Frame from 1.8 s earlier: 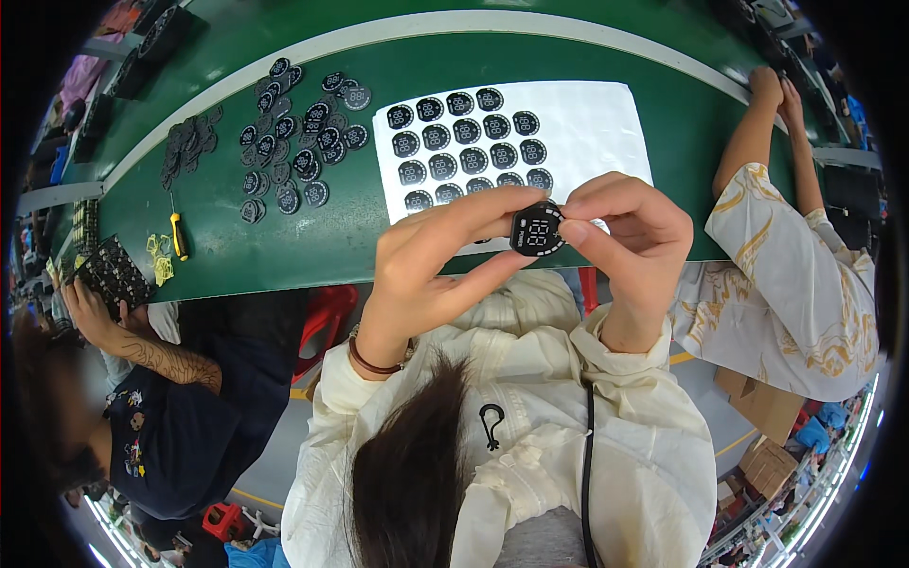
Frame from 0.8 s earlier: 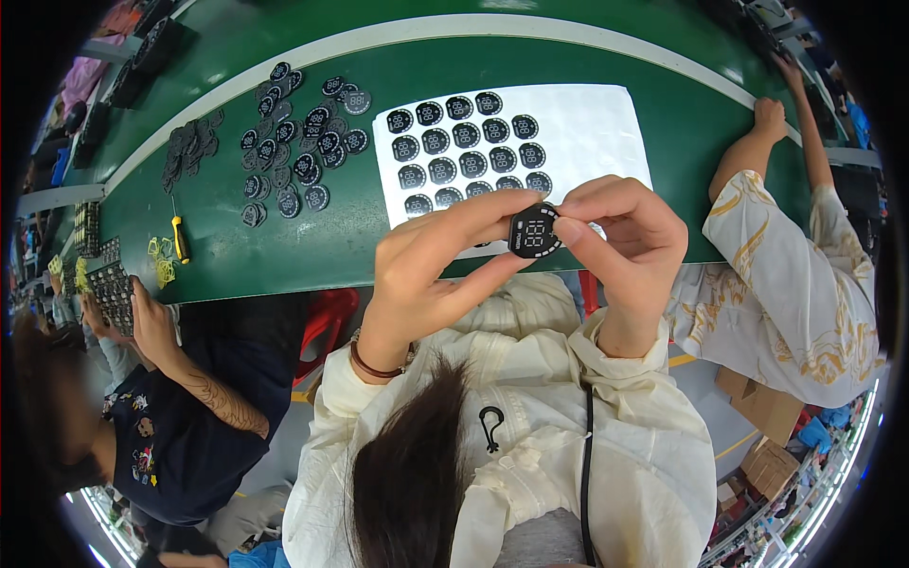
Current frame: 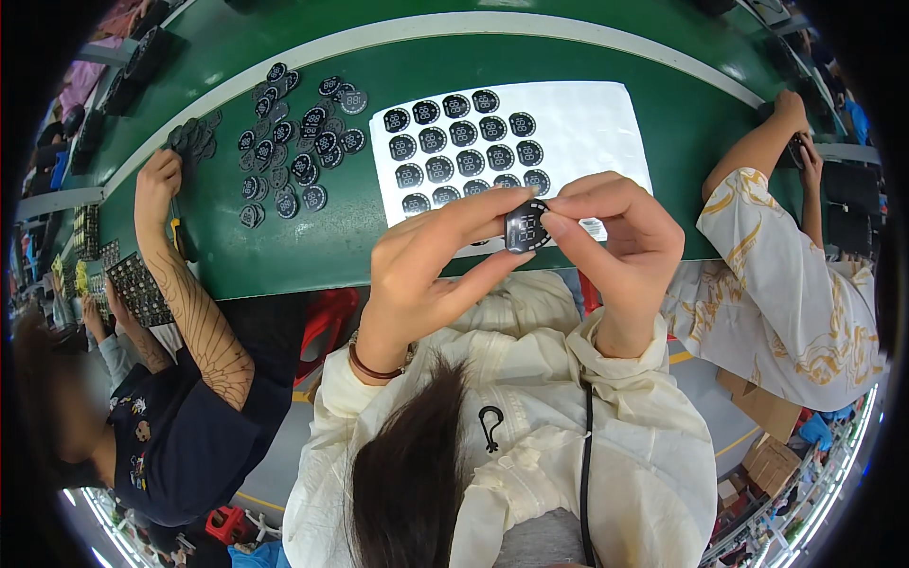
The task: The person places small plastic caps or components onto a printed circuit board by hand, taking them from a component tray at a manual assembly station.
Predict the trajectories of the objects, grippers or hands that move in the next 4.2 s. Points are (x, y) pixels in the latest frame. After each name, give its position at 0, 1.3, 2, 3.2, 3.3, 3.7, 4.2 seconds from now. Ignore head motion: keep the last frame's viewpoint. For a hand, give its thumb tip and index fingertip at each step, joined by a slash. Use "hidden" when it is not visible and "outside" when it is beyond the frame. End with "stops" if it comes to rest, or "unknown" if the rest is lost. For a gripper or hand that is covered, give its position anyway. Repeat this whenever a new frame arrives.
round black printed display sticker: (527, 227) (484, 216) (328, 168) stops
round dark grey plastic disc: hidden hidden hidden hidden hidden (253, 136) (471, 189)
left hand: (518, 250)/(515, 192) (473, 227)/(477, 194) (280, 145)/(274, 136) (300, 146)/(276, 144) (289, 146)/(267, 145) (261, 137)/(247, 132) (471, 194)/(466, 170)
right hand: (547, 225)/(559, 207) (506, 229)/(507, 215) (628, 205)/(624, 198) (640, 202)/(639, 194) (641, 203)/(643, 191) (617, 213)/(626, 189) (614, 223)/(628, 211)

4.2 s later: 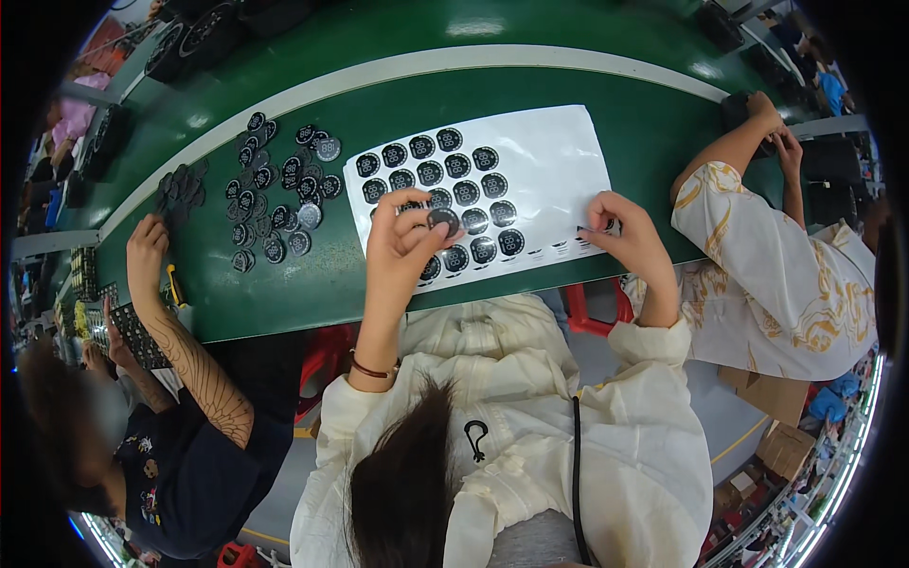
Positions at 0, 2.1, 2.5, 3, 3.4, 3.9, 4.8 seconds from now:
round black printed display sticker: (585, 231) (499, 237) (501, 237) (502, 245) (501, 243) (501, 242) (497, 254)
round dark grey plastic disc: (443, 223) (490, 236) (497, 239) (500, 245) (499, 244) (500, 243) (497, 254)
left hand: (444, 228)/(437, 206) (494, 260)/(487, 209) (497, 263)/(493, 212) (498, 268)/(495, 217) (501, 267)/(496, 216) (503, 263)/(498, 213) (498, 270)/(489, 226)
right hand: (587, 239)/(599, 226) (512, 234)/(527, 222) (512, 237)/(526, 225) (513, 242)/(532, 232) (513, 239)/(526, 229) (512, 239)/(525, 232) (503, 234)/(525, 200)

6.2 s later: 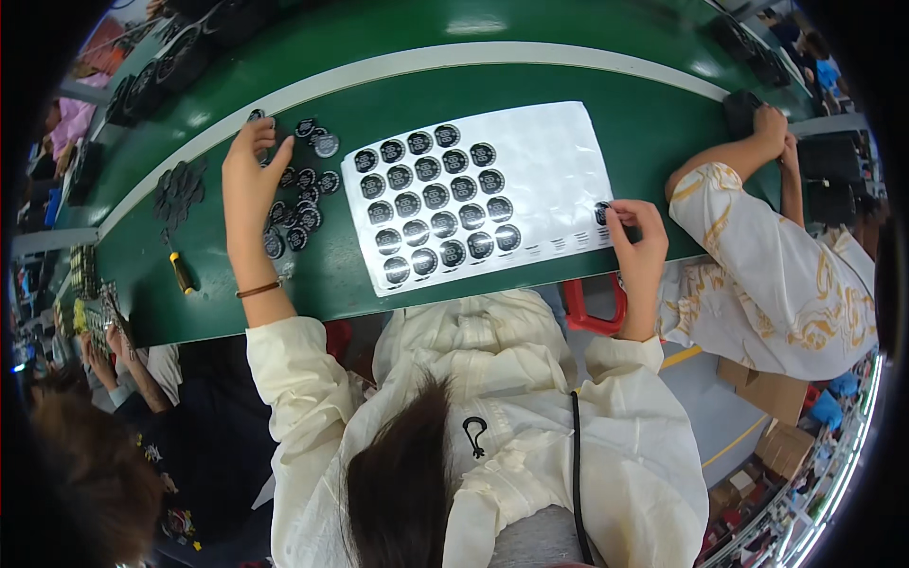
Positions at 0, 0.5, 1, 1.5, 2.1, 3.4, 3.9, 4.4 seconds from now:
round black printed display sticker: (604, 213) (607, 214) (603, 224) (558, 241) (486, 282) (474, 269) (465, 276) (467, 277)
round dark grey plastic disc: hidden (394, 178) (450, 206) (450, 219) (480, 248) (493, 250) (491, 253) (493, 258)
left hand: (289, 141)/(276, 129) (389, 193)/(379, 162) (449, 222)/(438, 191) (451, 239)/(432, 195) (484, 281)/(463, 221) (495, 276)/(475, 222) (493, 277)/(473, 224) (489, 278)/(481, 232)
right hand: (615, 213)/(620, 205) (606, 222)/(614, 210) (608, 229)/(621, 227) (559, 239)/(576, 220) (510, 251)/(529, 238) (511, 251)/(526, 239) (507, 251)/(522, 239) (497, 252)/(515, 238)

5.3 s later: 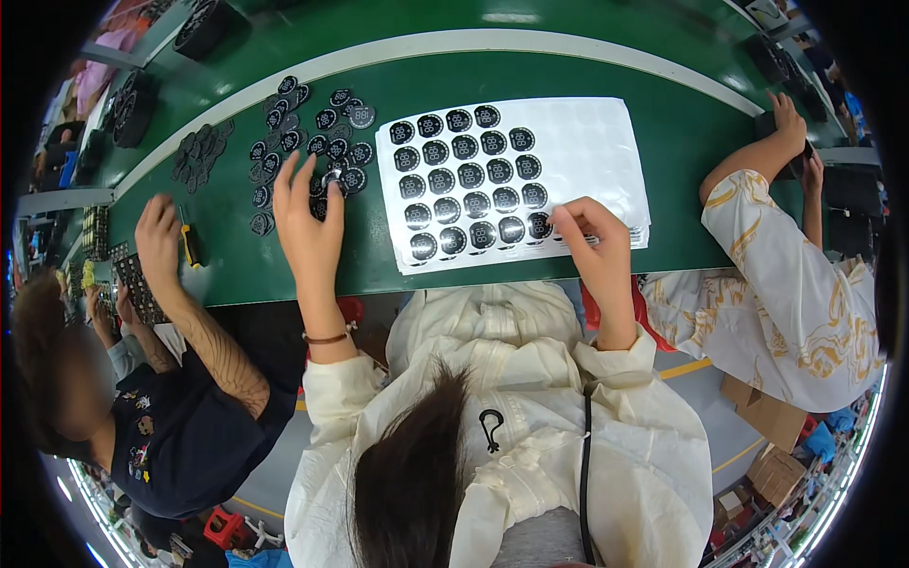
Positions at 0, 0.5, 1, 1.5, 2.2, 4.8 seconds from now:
round black printed display sticker: (521, 139) (521, 139) (521, 139) (520, 141) (500, 72) (482, 86)
round dark grey plastic disc: hidden hidden hidden (466, 91) (479, 103) (485, 101)
left hand: (335, 178)/(319, 157) (342, 133)/(326, 134) (325, 113)/(318, 118) (461, 94)/(471, 83) (469, 101)/(481, 85) (488, 123)/(481, 81)
right hand: (557, 214)/(556, 220) (586, 218)/(586, 222) (533, 158)/(542, 141) (526, 156)/(532, 130) (503, 96)/(521, 87) (501, 103)/(505, 88)

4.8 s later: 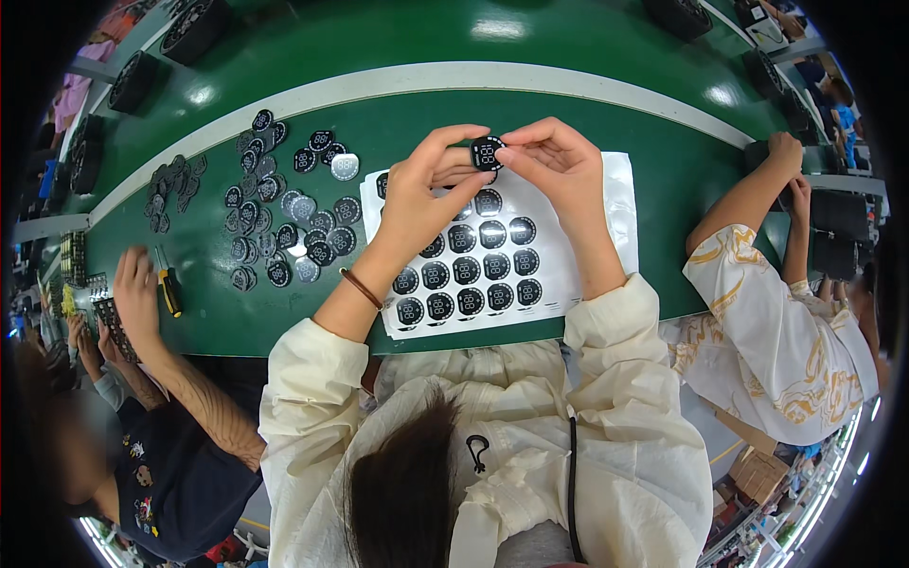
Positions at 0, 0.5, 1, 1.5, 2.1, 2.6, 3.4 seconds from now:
left hand: (486, 178)/(480, 129) (484, 178)/(478, 131) (484, 179)/(476, 136) (482, 179)/(470, 135) (304, 228)/(286, 198) (261, 179)/(245, 167) (274, 150)/(265, 139)
right hand: (502, 157)/(507, 140) (498, 158)/(504, 143) (495, 158)/(500, 144) (497, 148)/(501, 132) (530, 227)/(532, 198) (526, 244)/(529, 213) (527, 243)/(530, 214)

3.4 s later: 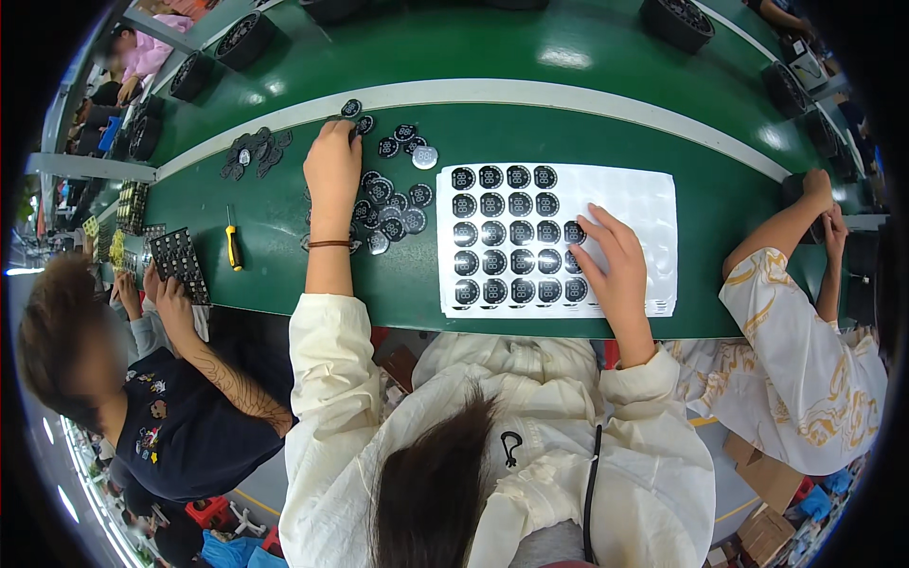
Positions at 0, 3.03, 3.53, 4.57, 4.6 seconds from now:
round dark grey plastic disc: hidden (335, 173) (440, 228) (483, 238) (488, 242)
left hand: (360, 138)/(352, 127) (349, 179)/(340, 169) (439, 244)/(432, 237) (485, 255)/(476, 226) (490, 259)/(481, 231)

